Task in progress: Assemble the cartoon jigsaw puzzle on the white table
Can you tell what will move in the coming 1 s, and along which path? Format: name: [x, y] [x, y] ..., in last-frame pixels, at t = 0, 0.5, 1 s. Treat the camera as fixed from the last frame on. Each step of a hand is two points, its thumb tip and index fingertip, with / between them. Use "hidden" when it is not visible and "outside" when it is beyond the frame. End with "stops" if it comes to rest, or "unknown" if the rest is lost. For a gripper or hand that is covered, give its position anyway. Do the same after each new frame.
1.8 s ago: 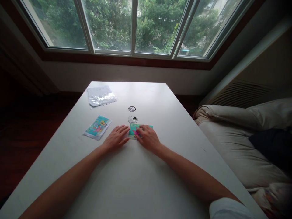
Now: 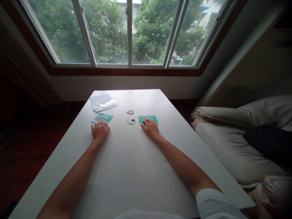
left hand: [108, 126]/[108, 125] [111, 126]/[108, 123] [127, 135]/[127, 126]
right hand: [142, 125]/[143, 122] [142, 125]/[143, 119] [132, 134]/[131, 127]

